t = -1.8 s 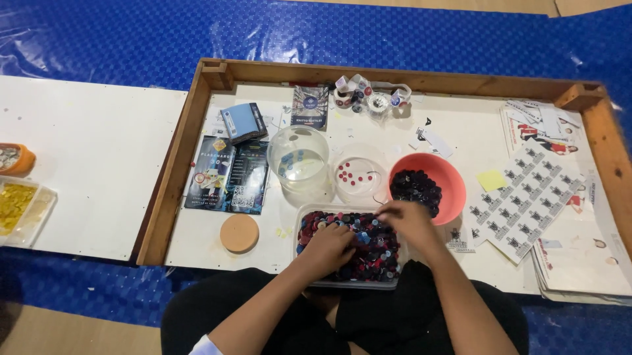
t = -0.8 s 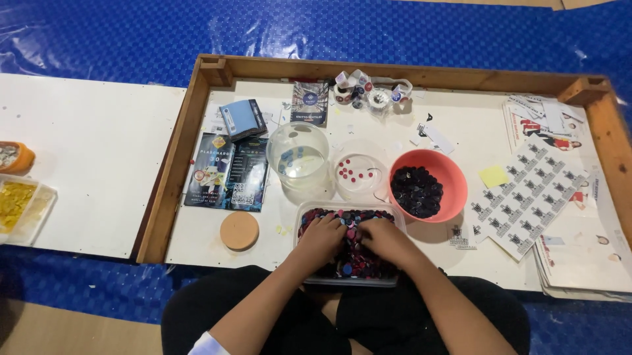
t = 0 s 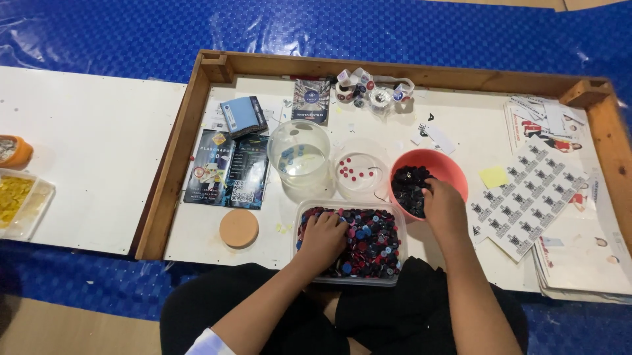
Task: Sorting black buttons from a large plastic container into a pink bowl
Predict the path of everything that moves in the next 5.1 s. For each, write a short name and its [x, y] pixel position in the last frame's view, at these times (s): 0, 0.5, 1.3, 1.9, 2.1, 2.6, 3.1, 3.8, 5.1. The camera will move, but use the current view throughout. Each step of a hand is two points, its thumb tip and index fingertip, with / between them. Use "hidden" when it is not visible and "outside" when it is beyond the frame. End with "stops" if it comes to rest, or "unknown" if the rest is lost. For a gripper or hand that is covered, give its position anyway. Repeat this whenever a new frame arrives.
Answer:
black button: hidden hidden hidden [365, 226] [362, 227] [396, 194] hidden hidden hidden
left hand: [343, 235]/[343, 229] [349, 231]/[347, 224] [348, 250]/[346, 228] [339, 246]/[341, 231] [351, 246]/[347, 232] [352, 246]/[347, 232] [341, 242]/[345, 231] [349, 238]/[350, 226] [348, 229]/[347, 225]
right hand: [425, 188]/[426, 182] [350, 228]/[349, 221] [364, 226]/[362, 221] [363, 230]/[361, 224] [362, 230]/[360, 225] [398, 198]/[396, 190] [357, 249]/[361, 240] [366, 236]/[360, 229] [358, 230]/[353, 221]

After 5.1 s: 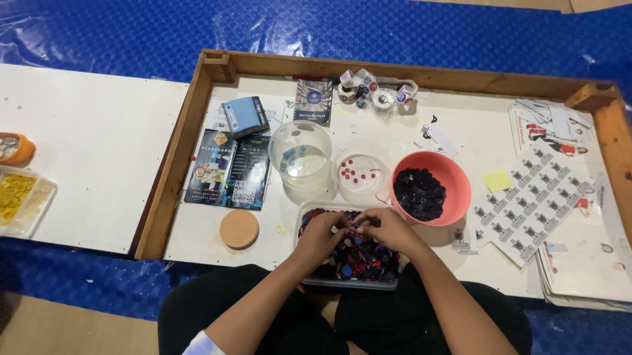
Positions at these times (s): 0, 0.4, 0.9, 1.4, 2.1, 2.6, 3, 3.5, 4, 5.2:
large dark red button: [353, 225] [353, 201] [354, 172] stops
left hand: [348, 231]/[347, 227] [341, 230]/[338, 226] [328, 240]/[330, 225] [342, 242]/[343, 239] [341, 244]/[344, 239] [339, 241]/[340, 237] [344, 225]/[341, 221] [333, 233]/[333, 222] [325, 239]/[330, 221] [349, 206]/[354, 198]
right hand: [359, 232]/[354, 223] [371, 198]/[367, 188] [350, 225]/[351, 224] [355, 238]/[353, 232] [353, 249]/[356, 242] [372, 192]/[374, 171] [348, 220]/[345, 214] [353, 222]/[351, 219] [346, 232]/[346, 227] [351, 246]/[354, 238]

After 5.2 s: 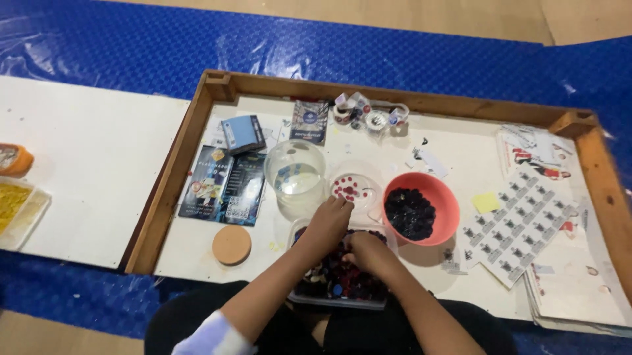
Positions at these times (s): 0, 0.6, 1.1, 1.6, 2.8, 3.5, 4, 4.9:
left hand: [343, 219]/[348, 212] [364, 189]/[355, 187] [357, 190]/[356, 181] [371, 183]/[366, 179] [324, 253]/[325, 245] [333, 261]/[337, 244] [325, 254]/[327, 241] [326, 254]/[327, 243]
right hand: [343, 259]/[346, 251] [341, 266]/[349, 261] [357, 264]/[352, 268] [345, 264]/[351, 262] [348, 247]/[345, 243] [356, 223]/[357, 219] [343, 249]/[342, 243] [346, 241]/[345, 237]

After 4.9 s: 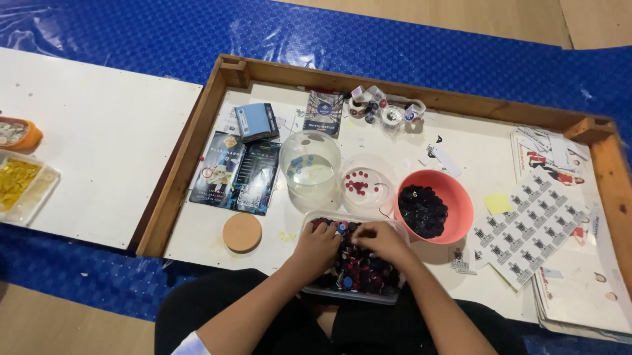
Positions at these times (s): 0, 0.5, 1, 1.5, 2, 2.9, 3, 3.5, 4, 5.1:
black button: hidden hidden hidden hidden hidden hidden hidden [358, 239] [387, 217] hidden
left hand: [333, 252]/[334, 241] [333, 251]/[334, 237] [332, 248]/[331, 241] [325, 250]/[330, 238] [330, 244]/[337, 232] [326, 245]/[333, 228] [325, 246]/[332, 229] [331, 247]/[333, 232] [331, 245]/[332, 232] [339, 257]/[342, 243]
right hand: [355, 240]/[353, 236] [358, 227]/[361, 223] [369, 215]/[363, 204] [348, 254]/[346, 239] [357, 240]/[353, 236] [348, 247]/[349, 237] [334, 252]/[337, 235] [358, 244]/[356, 237] [393, 209]/[382, 209] [362, 257]/[368, 249]

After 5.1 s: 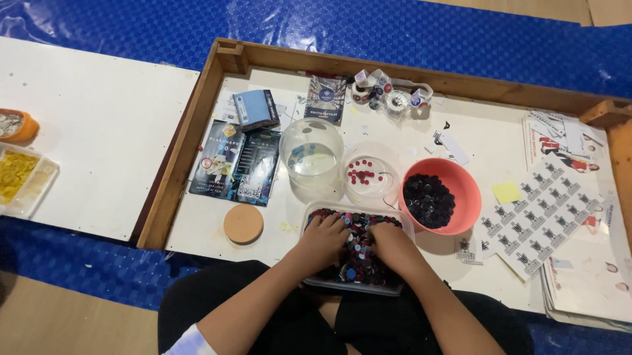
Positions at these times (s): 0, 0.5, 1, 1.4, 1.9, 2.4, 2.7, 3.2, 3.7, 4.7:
small red button: hidden hidden [365, 230] [356, 227] [359, 228] [364, 223] [362, 217] [372, 170] hidden hidden
black button: hidden hidden hidden hidden hidden hidden hidden [362, 238] [425, 199] hidden
left hand: [341, 249]/[344, 235] [336, 244]/[338, 234] [352, 244]/[345, 232] [358, 243]/[350, 229] [358, 240]/[359, 233] [363, 237]/[364, 229] [367, 227]/[363, 218] [367, 178]/[374, 175] [343, 219]/[349, 214] [339, 257]/[342, 239]
right hand: [365, 249]/[372, 241] [350, 248]/[348, 239] [369, 235]/[363, 228] [356, 227]/[352, 227] [357, 223]/[350, 226] [365, 216]/[358, 220] [368, 214]/[361, 217] [362, 238]/[358, 244] [427, 203]/[423, 195] [361, 240]/[358, 238]

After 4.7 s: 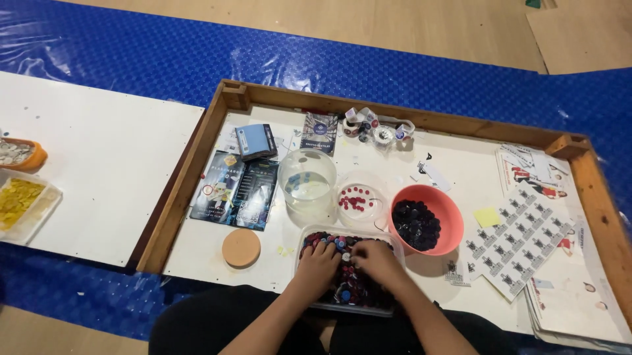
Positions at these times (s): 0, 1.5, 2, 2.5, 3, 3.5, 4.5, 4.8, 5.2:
black button: hidden [368, 241] [426, 221] hidden hidden hidden hidden hidden hidden
left hand: [333, 278]/[336, 260] [332, 275]/[336, 259] [333, 272]/[335, 260] [334, 267]/[335, 260] [333, 269]/[336, 259] [332, 271]/[336, 260] [326, 258]/[327, 251] [329, 261]/[329, 254] [331, 261]/[329, 253]
right hand: [354, 260]/[351, 258] [362, 244]/[364, 243] [421, 225]/[424, 227] [385, 232]/[385, 232] [332, 267]/[350, 256] [348, 265]/[352, 265] [357, 248]/[357, 244] [343, 272]/[342, 269] [359, 249]/[355, 248]

